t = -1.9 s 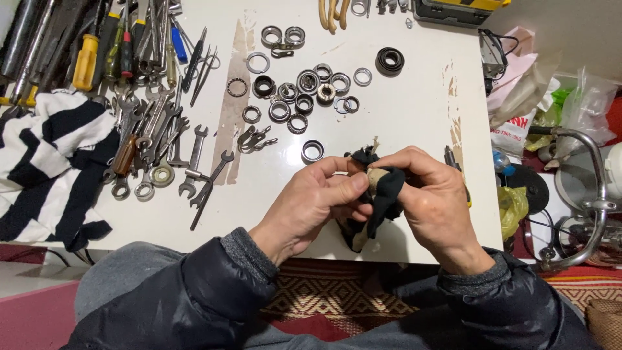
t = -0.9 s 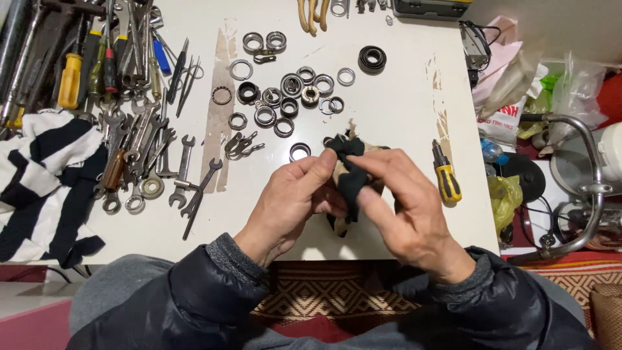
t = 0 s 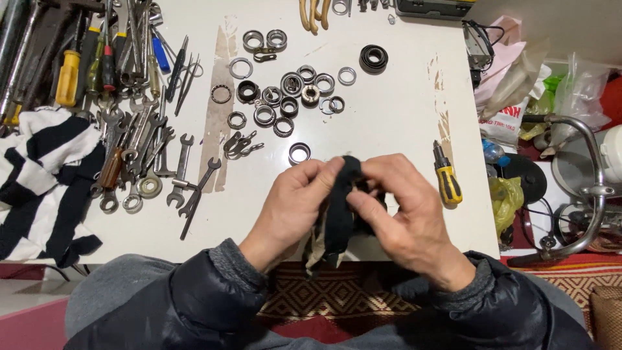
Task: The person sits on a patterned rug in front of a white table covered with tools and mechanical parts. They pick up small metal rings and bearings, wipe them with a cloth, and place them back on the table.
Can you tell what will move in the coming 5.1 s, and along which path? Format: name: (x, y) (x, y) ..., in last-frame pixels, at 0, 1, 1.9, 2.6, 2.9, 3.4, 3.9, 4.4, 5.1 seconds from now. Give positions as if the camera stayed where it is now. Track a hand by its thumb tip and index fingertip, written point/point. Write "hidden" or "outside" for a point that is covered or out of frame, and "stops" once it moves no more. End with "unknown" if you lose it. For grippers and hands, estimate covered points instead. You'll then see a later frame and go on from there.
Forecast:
black and beige rag: (336, 214) (348, 227) (365, 179) (349, 200) (352, 203) (353, 200) (346, 200) (355, 210) (354, 215)
dark metal bearing ring: hidden hidden (348, 171) (338, 175) (335, 177) (339, 183) (340, 180) (342, 178) (349, 178)
left hand: (340, 159)/(345, 183) (343, 166)/(345, 196) (361, 189)/(341, 155) (351, 187)/(342, 155) (343, 183)/(344, 160) (347, 187)/(346, 175) (342, 187)/(346, 176) (345, 183)/(347, 168) (349, 183)/(351, 168)
right hand: (352, 193)/(349, 169) (365, 183)/(354, 188) (381, 161)/(381, 149) (367, 173)/(357, 156) (362, 171)/(363, 157) (357, 178)/(357, 167) (349, 186)/(349, 161) (363, 174)/(362, 166) (370, 168)/(370, 158)

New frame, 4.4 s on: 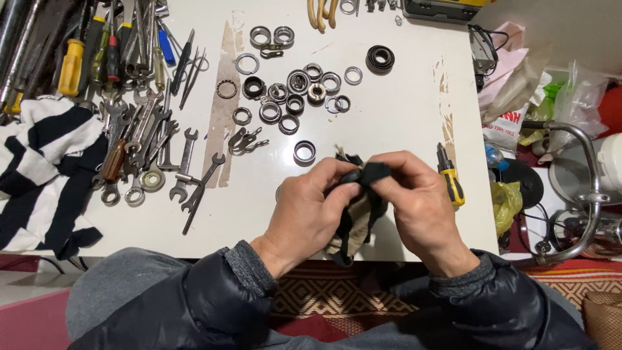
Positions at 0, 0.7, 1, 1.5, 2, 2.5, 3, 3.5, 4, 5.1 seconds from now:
black and beige rag: (362, 209) (361, 214) (361, 214) (363, 214) (364, 217) (367, 218) (367, 221) (363, 222) (357, 213) (361, 216)
dark metal bearing ring: (350, 177) (357, 177) (357, 183) (360, 182) (357, 188) (358, 175) (353, 186) (353, 176) (351, 173) (357, 165)
left hand: (353, 182)/(355, 167) (356, 182)/(358, 167) (357, 186)/(357, 172) (361, 182)/(362, 171) (358, 174)/(359, 171) (368, 192)/(359, 155) (363, 203)/(364, 168) (355, 195)/(351, 162) (354, 189)/(352, 156) (358, 178)/(356, 148)
right hand: (371, 174)/(370, 165) (378, 168)/(378, 158) (375, 170)/(376, 164) (378, 167)/(381, 163) (372, 179)/(376, 174) (383, 171)/(383, 161) (364, 178)/(364, 165) (367, 181)/(367, 163) (368, 171)/(369, 160) (380, 163)/(372, 154)

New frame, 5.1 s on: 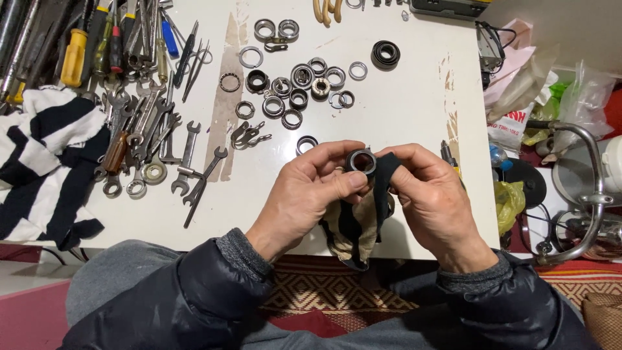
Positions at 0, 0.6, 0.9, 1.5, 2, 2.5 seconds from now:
black and beige rag: (364, 214) (359, 171) (360, 181) (370, 181) (359, 178) (363, 183)
dark metal bearing ring: (362, 162) (367, 172) (369, 176) (374, 186) hidden hidden
left hand: (362, 176)/(360, 146) (361, 166)/(366, 167) (360, 172)/(362, 183) (382, 203)/(381, 176) (356, 185)/(367, 166) (358, 182)/(366, 168)
right hand: (385, 160)/(377, 152) (369, 183)/(364, 159) (370, 179)/(365, 171) (382, 162)/(374, 156) (368, 170)/(360, 155) (368, 163)/(362, 155)

